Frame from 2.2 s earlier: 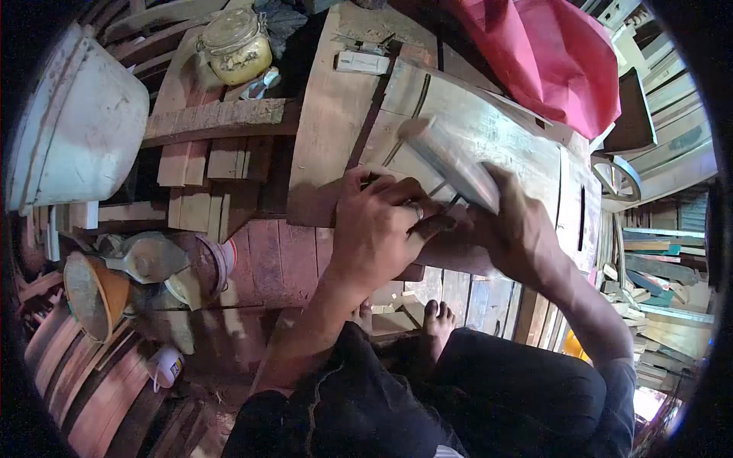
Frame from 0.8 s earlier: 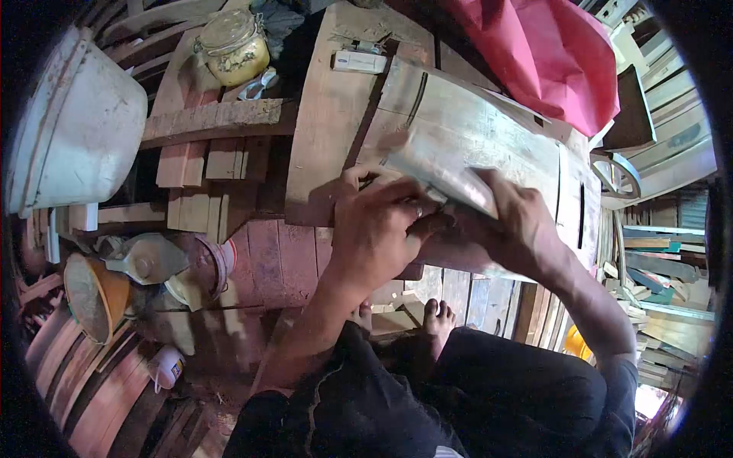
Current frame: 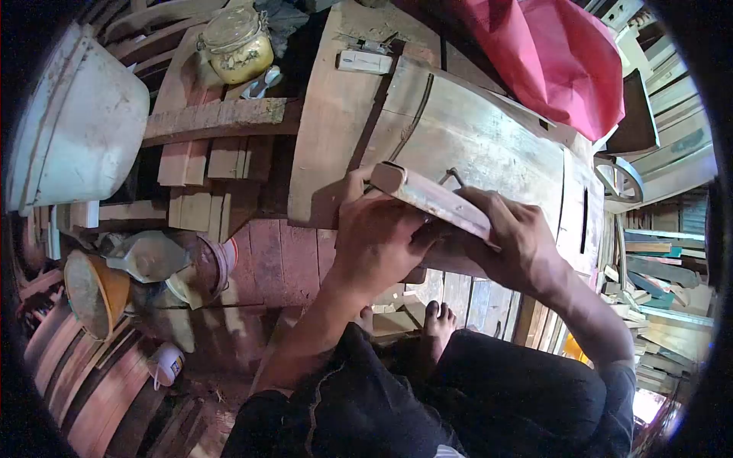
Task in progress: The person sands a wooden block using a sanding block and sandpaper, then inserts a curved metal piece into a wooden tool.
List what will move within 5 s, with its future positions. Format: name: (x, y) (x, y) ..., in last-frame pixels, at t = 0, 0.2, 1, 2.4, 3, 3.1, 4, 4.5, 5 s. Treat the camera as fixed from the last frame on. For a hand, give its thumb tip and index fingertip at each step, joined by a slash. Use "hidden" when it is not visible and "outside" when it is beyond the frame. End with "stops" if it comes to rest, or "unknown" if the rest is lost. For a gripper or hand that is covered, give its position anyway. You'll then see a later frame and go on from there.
wooden sanding block: (435, 203) (447, 176) (450, 172) (438, 194) (429, 201) (445, 170) (477, 155) (436, 204) (425, 199)
dark curved piece: (451, 174) (452, 210) (452, 209) (446, 173) (443, 173) (448, 207) (457, 200) (448, 182) hidden
left hand: (443, 231)/(442, 215) (441, 229)/(441, 211) (443, 229)/(438, 213) (439, 225)/(433, 209) (436, 227)/(435, 201) (436, 228)/(438, 202) (433, 223)/(444, 208) (432, 227)/(451, 196) (438, 223)/(447, 173)
right hand: (465, 235)/(465, 191) (470, 228)/(473, 184) (468, 218)/(473, 175) (467, 227)/(471, 180) (455, 240)/(456, 190) (461, 219)/(469, 176) (488, 204)/(488, 165) (460, 234)/(457, 197) (453, 232)/(451, 190)

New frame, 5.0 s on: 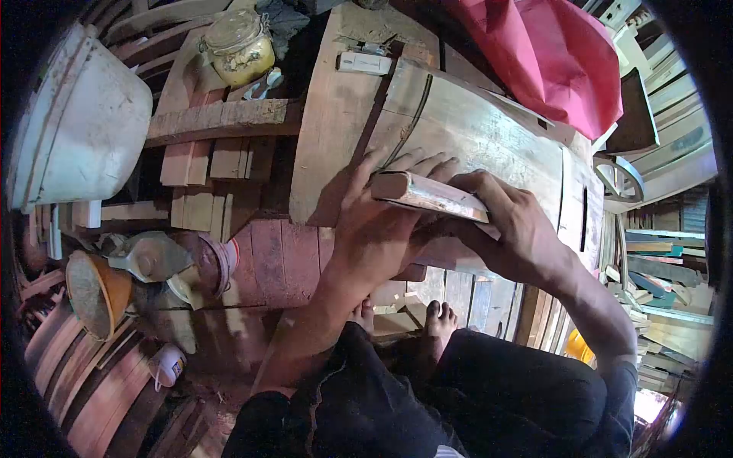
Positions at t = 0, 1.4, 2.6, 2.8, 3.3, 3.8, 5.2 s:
wooden sanding block: (431, 196) (442, 161) (440, 155) (438, 158) (427, 197) (432, 180) (432, 173)
dark curved piece: hidden (441, 217) (441, 212) (441, 213) hidden hidden (441, 234)
left hand: (444, 220)/(452, 170) (449, 233)/(444, 198) (439, 229)/(438, 198) (435, 229)/(435, 199) (438, 238)/(434, 204) (423, 239)/(434, 202) (432, 237)/(435, 194)
right hand: (458, 228)/(456, 187) (454, 209)/(469, 172) (461, 211)/(466, 171) (461, 210)/(466, 168) (449, 241)/(452, 195) (454, 226)/(457, 187) (455, 217)/(463, 183)

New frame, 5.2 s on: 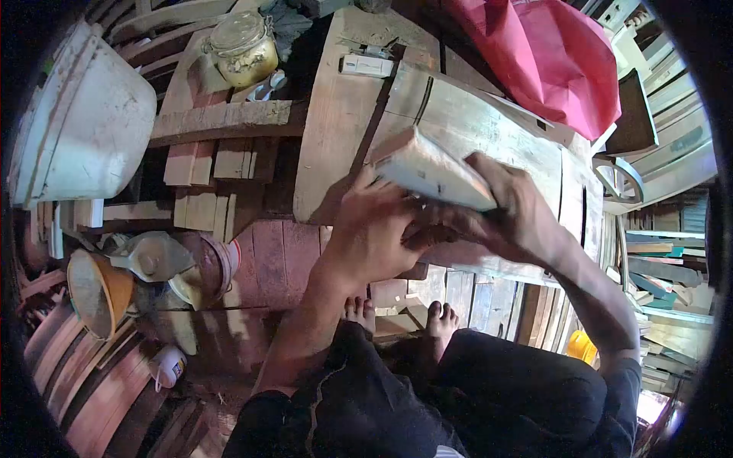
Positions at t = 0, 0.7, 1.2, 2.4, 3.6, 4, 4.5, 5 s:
wooden sanding block: (433, 173) (439, 163) (435, 158) (428, 166) (423, 220) (423, 213) (416, 184) (426, 182)
right hand: (455, 216)/(463, 182) (463, 208)/(467, 171) (455, 203)/(460, 169) (444, 216)/(448, 174) (444, 248)/(435, 201) (447, 242)/(441, 198) (437, 233)/(436, 187) (447, 226)/(454, 182)

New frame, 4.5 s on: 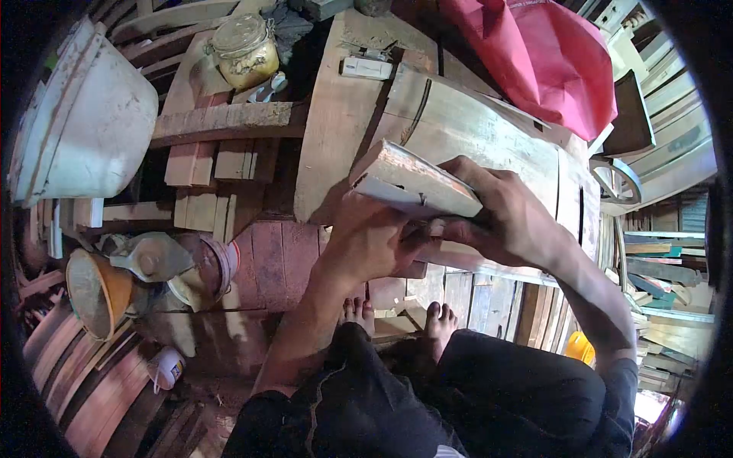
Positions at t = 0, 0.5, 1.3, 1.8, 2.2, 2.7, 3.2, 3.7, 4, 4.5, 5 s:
wooden sanding block: (415, 182) (424, 180) (422, 195) (429, 169) (420, 189) (429, 169) (425, 179) (421, 194) (423, 183) (429, 162) (422, 185)
left hand: (429, 238)/(433, 205) (435, 247)/(438, 205) (435, 248)/(435, 214) (438, 241)/(444, 202) (436, 253)/(437, 217) (437, 239)/(437, 198) (435, 248)/(438, 209) (435, 251)/(438, 213) (433, 245)/(433, 208) (442, 242)/(442, 198) (438, 251)/(440, 208)
right hand: (435, 230)/(434, 185) (445, 223)/(451, 180) (442, 234)/(442, 184) (451, 214)/(450, 165) (444, 227)/(443, 180) (451, 215)/(453, 169) (447, 224)/(450, 172) (443, 231)/(444, 181) (443, 223)/(445, 178) (448, 203)/(454, 165) (445, 221)/(446, 179)

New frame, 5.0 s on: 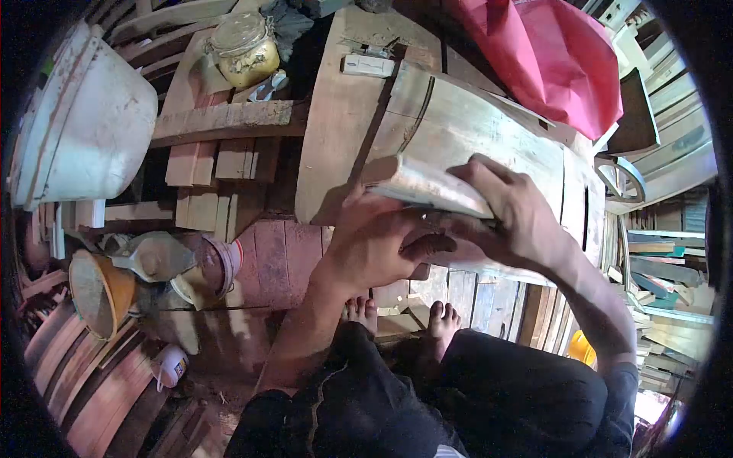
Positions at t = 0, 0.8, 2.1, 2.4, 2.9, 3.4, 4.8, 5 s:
wooden sanding block: (426, 187) (424, 178) (436, 163) (431, 179) (425, 233) (432, 188) (450, 210) (443, 260)
left hand: (442, 253)/(444, 209) (439, 246)/(437, 207) (442, 245)/(446, 200) (437, 241)/(437, 202) (442, 255)/(446, 200) (432, 256)/(430, 210) (434, 247)/(437, 186) (427, 245)/(442, 194)
right hand: (449, 223)/(451, 180) (446, 212)/(450, 169) (453, 205)/(456, 159) (448, 222)/(451, 173) (450, 253)/(436, 210) (452, 225)/(453, 176) (471, 218)/(449, 179) (469, 242)/(435, 221)

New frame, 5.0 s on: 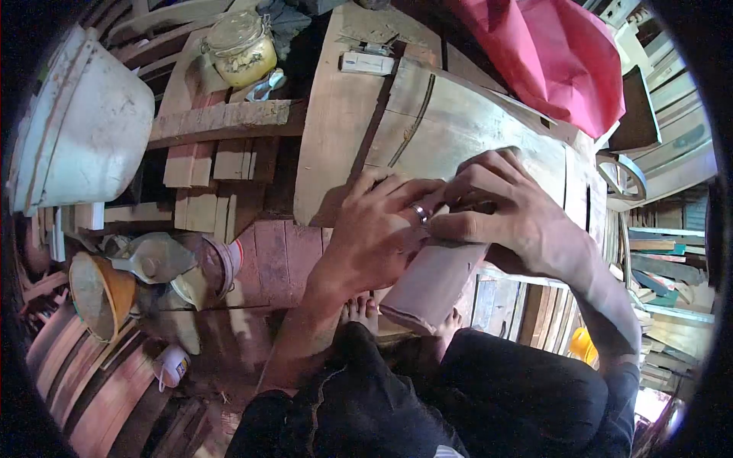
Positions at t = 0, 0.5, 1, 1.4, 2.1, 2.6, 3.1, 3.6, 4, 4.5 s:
wooden sanding block: (444, 263) (457, 227) (454, 227) (453, 236) (456, 224) (453, 231) (443, 266) (452, 269) (456, 259) (462, 221)
left hand: (428, 246)/(443, 195) (434, 251)/(446, 196) (433, 250)/(447, 197) (433, 244)/(448, 194) (431, 234)/(451, 187) (434, 240)/(453, 193) (427, 235)/(451, 191) (432, 235)/(448, 189) (434, 235)/(449, 183) (437, 240)/(450, 180)
right hand: (470, 244)/(436, 224) (480, 217)/(453, 190) (483, 221)/(455, 196) (478, 228)/(453, 206) (480, 210)/(457, 190) (483, 217)/(456, 196) (469, 246)/(438, 230) (479, 246)/(449, 231) (483, 240)/(454, 225) (488, 217)/(463, 191)

